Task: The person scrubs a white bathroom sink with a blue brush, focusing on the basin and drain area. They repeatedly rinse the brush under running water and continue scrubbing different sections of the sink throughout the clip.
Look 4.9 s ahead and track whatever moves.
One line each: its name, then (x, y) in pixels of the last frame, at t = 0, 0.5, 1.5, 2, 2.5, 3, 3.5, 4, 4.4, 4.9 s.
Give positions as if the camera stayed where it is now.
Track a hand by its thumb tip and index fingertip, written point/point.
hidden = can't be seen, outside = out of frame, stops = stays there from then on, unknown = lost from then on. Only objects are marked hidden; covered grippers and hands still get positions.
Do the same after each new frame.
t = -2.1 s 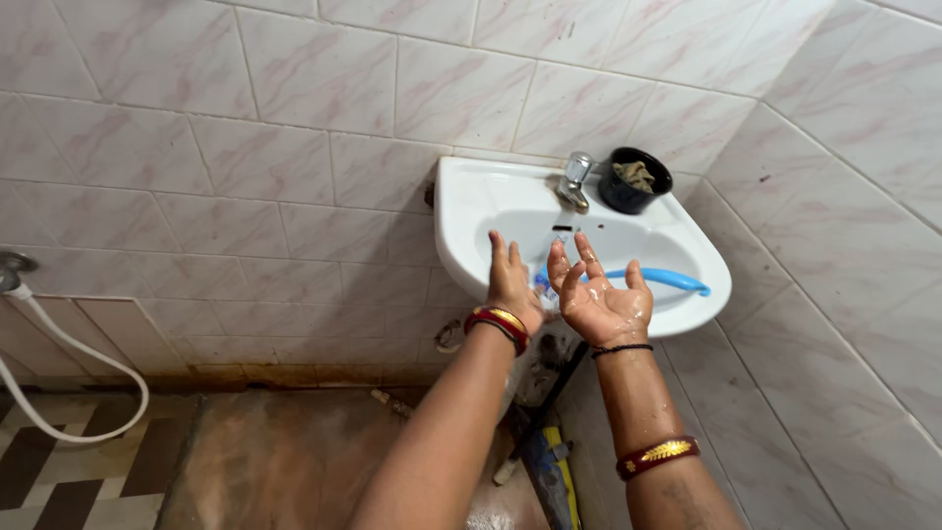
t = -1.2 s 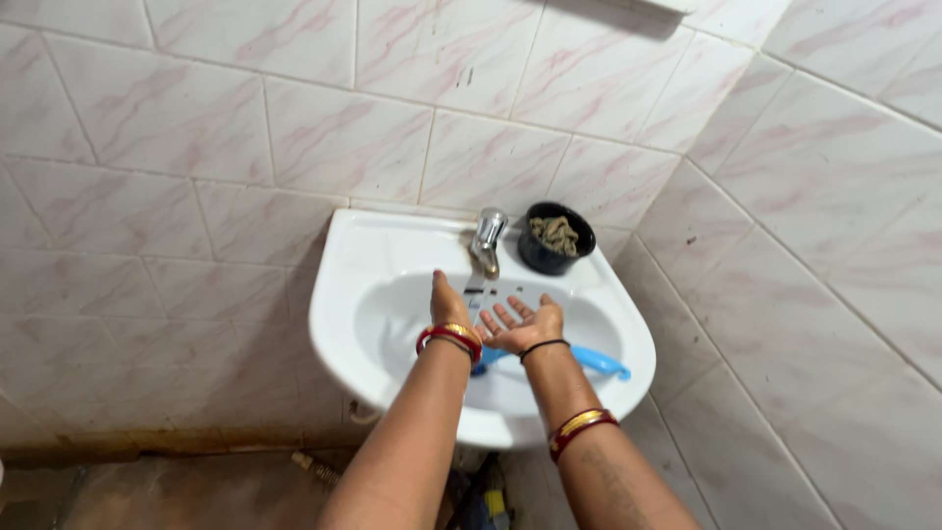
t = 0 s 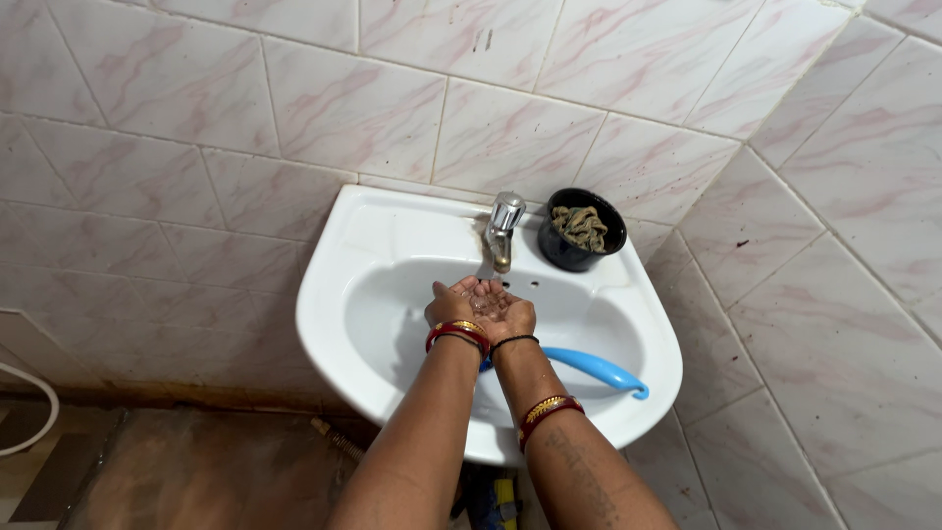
left hand: (433, 285)/(475, 278) (467, 305)/(515, 297) (528, 341)/(552, 324) (453, 266)/(463, 269) (470, 279)/(497, 285) (458, 270)/(497, 276) (466, 277)/(505, 282) (602, 303)/(638, 321) (508, 306)/(523, 306) (426, 274)/(467, 271)
right hand: (502, 294)/(493, 280) (552, 319)/(542, 302) (690, 403)/(645, 367) (593, 305)/(566, 288) (527, 307)/(513, 291) (518, 296)/(510, 282) (527, 301)/(521, 289) (659, 348)/(658, 333) (576, 307)/(568, 302) (493, 290)/(484, 277)

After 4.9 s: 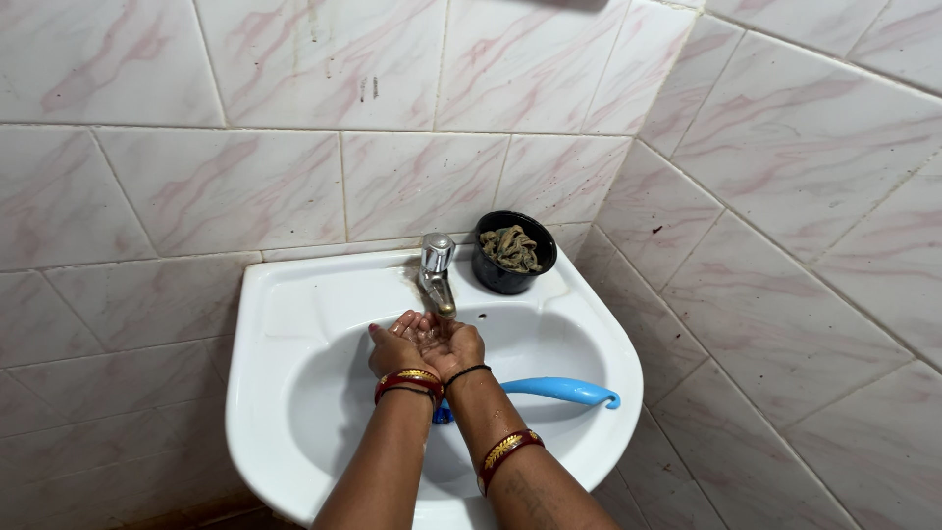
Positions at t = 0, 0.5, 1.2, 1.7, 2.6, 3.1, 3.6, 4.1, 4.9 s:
blue scrub brush: (518, 386) (518, 386) (518, 386) (518, 386) (518, 386) (518, 386) (518, 386) (518, 386) (492, 400)
left hand: (371, 332)/(414, 316) (405, 332)/(440, 317) (550, 263)/(556, 265) (405, 351)/(435, 336) (370, 335)/(405, 320) (401, 307)/(427, 301) (393, 319)/(429, 310) (376, 328)/(386, 321) (415, 431)/(399, 419)
right hand: (445, 325)/(432, 314) (471, 329)/(464, 318) (594, 270)/(585, 283) (460, 337)/(445, 328) (421, 319)/(409, 317) (455, 314)/(443, 304) (454, 316)/(442, 311) (375, 321)/(364, 340) (516, 403)/(501, 376)

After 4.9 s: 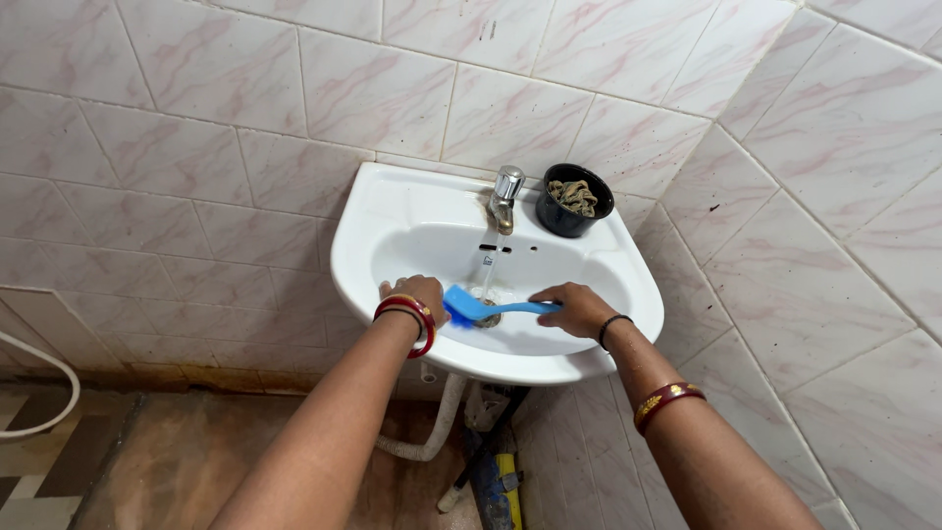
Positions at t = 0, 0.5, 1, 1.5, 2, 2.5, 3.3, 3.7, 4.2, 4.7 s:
blue scrub brush: (518, 308) (534, 300) (536, 317) (521, 320) (546, 311) (558, 321) (552, 320) stops
left hand: (451, 318)/(440, 309) (452, 308)/(440, 296) (456, 321)/(448, 278) (463, 325)/(458, 290) (486, 289)/(471, 239) (540, 201)/(493, 166) (515, 202)/(502, 162) (490, 207)/(504, 145) (472, 240)/(469, 179) (526, 196)/(510, 182)
right hand: (538, 324)/(531, 302) (550, 312)/(542, 296) (548, 334)/(540, 317) (538, 341)/(532, 321) (560, 327)/(552, 310) (563, 334)/(555, 319) stops

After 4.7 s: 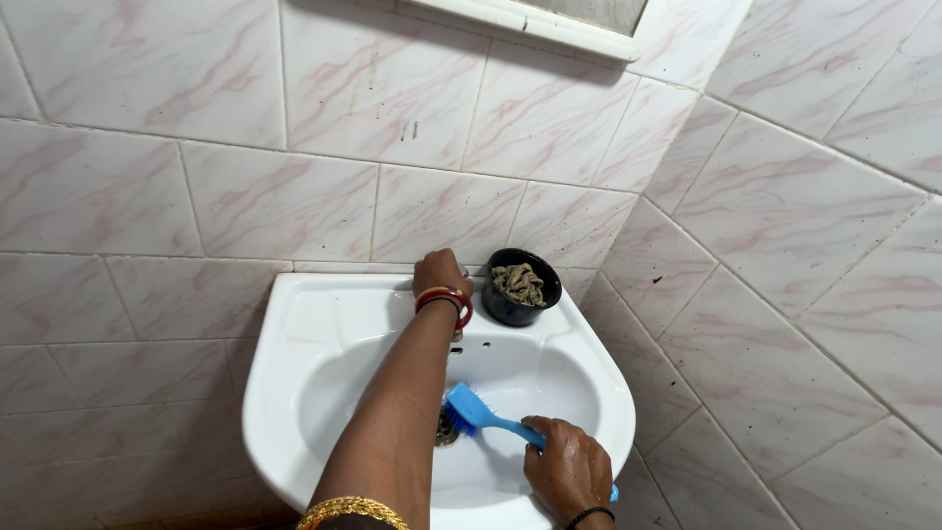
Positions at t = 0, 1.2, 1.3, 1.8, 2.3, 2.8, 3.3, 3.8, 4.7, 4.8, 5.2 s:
blue scrub brush: (521, 430) (520, 431) (516, 427) (510, 416) (466, 436) (487, 443) (548, 433) (598, 427) (593, 434) (564, 454) (563, 456)
left hand: (473, 286)/(454, 271) (373, 422)/(337, 351) (375, 420)/(342, 351) (380, 413)/(362, 348) (370, 425)/(367, 363) (368, 423)/(367, 375) (372, 428)/(365, 371) (480, 475)/(462, 423) (472, 462)/(452, 417) stops
right hand: (538, 449)/(528, 430) (534, 445)/(520, 423) (528, 444)/(516, 421) (519, 434)/(504, 413) (485, 458)/(476, 437) (514, 461)/(508, 440) (565, 453)/(554, 421) (611, 453)/(601, 426) (614, 465)/(606, 439) (613, 475)/(605, 453) (616, 475)/(606, 453)

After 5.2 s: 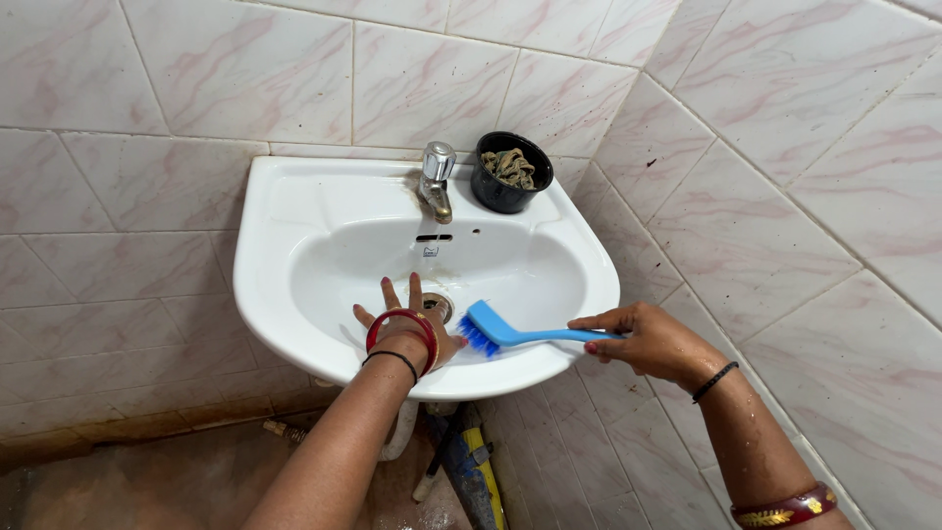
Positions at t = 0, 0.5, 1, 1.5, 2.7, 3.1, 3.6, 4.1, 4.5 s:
blue scrub brush: (548, 334) (594, 304) (564, 327) (579, 314) (587, 311) (598, 306) (566, 314) (490, 316) (442, 309)
left hand: (463, 345)/(442, 307) (462, 343)/(441, 307) (463, 345)/(442, 306) (446, 340)/(423, 305) (442, 340)/(420, 308) (441, 339)/(420, 305) (437, 333)/(420, 299) (348, 299)/(316, 257) (342, 298)/(316, 254)
right hand: (597, 348)/(588, 331) (602, 326)/(601, 309) (607, 337)/(603, 320) (594, 334)/(588, 312) (614, 321)/(606, 303) (625, 320)/(618, 303) (591, 326)/(584, 308) (521, 324)/(505, 308) (476, 314)/(463, 301)

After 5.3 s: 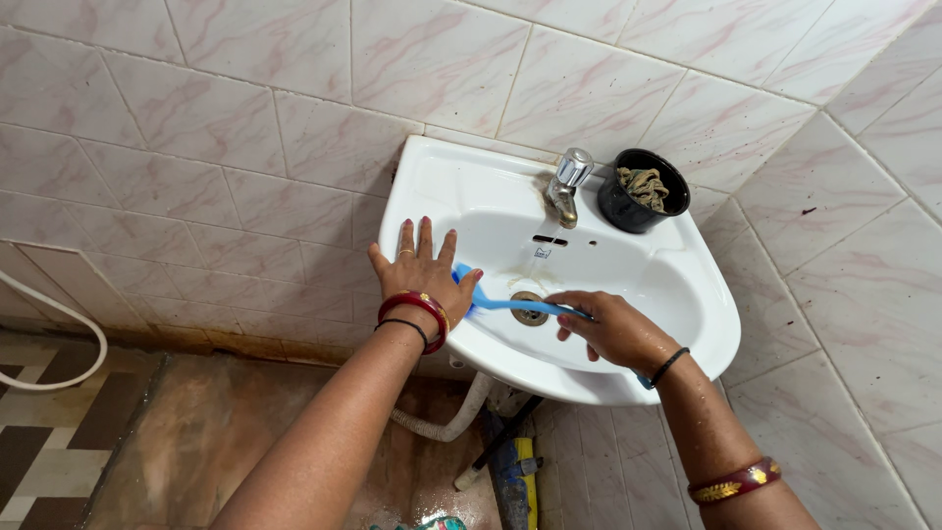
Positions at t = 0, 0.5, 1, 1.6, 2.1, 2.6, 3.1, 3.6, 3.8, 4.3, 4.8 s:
blue scrub brush: (539, 306) (538, 308) (539, 310) (536, 306) (535, 301) (541, 308) (544, 309) (562, 321) (568, 325) stops
left hand: (474, 274)/(449, 232) (476, 274)/(451, 233) (473, 277)/(450, 235) (473, 278)/(450, 237) (471, 277)/(450, 236) (472, 277)/(449, 236) (471, 276)/(447, 235) (475, 284)/(459, 239) (490, 293)/(479, 246) (494, 288)/(478, 245) unknown
right hand: (561, 321)/(550, 306) (562, 322)/(551, 307) (558, 325)/(549, 308) (554, 321)/(544, 302) (551, 323)/(541, 301) (566, 332)/(554, 304) (573, 331)/(556, 309) (595, 339)/(577, 319) (602, 343)/(582, 322) (613, 351)/(592, 329) (618, 351)/(597, 327)

